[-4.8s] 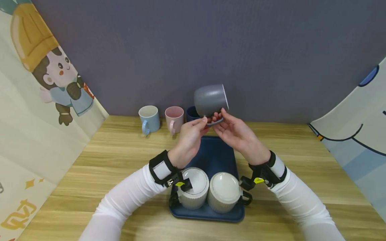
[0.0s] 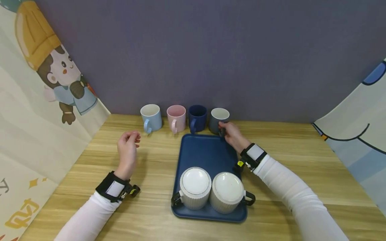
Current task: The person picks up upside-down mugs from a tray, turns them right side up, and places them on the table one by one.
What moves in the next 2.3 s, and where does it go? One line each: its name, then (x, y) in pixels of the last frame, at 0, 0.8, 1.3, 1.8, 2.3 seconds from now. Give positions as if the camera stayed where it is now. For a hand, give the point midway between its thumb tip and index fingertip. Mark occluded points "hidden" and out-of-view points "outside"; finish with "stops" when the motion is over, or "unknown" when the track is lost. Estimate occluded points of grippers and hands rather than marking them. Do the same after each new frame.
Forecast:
left hand: (136, 133) (129, 133) (128, 133) (130, 132) (133, 130)

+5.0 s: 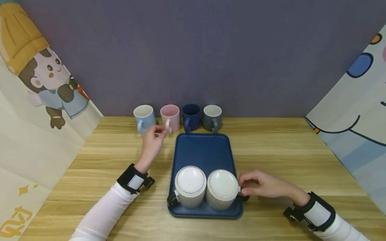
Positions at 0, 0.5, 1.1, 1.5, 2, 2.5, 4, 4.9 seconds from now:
white mug with black rim and handle: (222, 189) (222, 190) (221, 189) (222, 187) (222, 180) (222, 162) (211, 126) (207, 115)
left hand: (166, 130) (170, 131) (169, 131) (169, 131) (169, 129) (169, 127) (175, 126) (187, 128)
right hand: (244, 194) (243, 198) (243, 198) (243, 193) (244, 183) (244, 166) (234, 135) (228, 124)

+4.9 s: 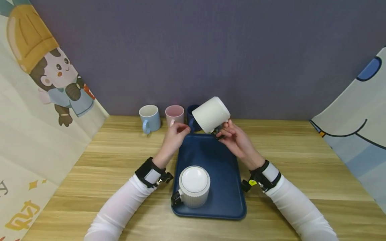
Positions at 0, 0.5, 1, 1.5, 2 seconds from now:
white mug with black rim and handle: (210, 114) (208, 111) (206, 107) (200, 106) (195, 104)
left hand: (190, 128) (196, 128) (201, 127) (200, 127) (200, 123)
right hand: (231, 123) (229, 121) (224, 117) (218, 116) (213, 116)

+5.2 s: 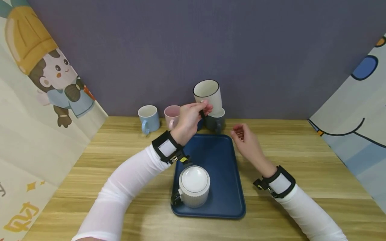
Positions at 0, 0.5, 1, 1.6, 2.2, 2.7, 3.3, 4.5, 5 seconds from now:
white mug with black rim and handle: (207, 97) (217, 100) (228, 102) (236, 105) (241, 116) (240, 119) (239, 122) stops
left hand: (211, 101) (220, 103) (233, 105) (242, 109) (248, 119) (249, 122) (248, 125) (245, 133) (244, 127)
right hand: (234, 130) (246, 138) (260, 140) (271, 142) (279, 154) (286, 154) (291, 154) stops

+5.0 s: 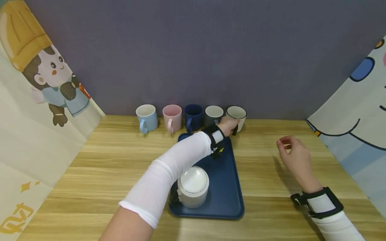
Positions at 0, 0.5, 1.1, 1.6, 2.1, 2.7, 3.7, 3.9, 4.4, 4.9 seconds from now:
left hand: (240, 121) (236, 118) (221, 118) (208, 122) (195, 134) (185, 156) (182, 190) (181, 196) (183, 199) (184, 199)
right hand: (284, 142) (282, 141) (273, 139) (266, 137) (259, 136) (254, 136) (244, 135) stops

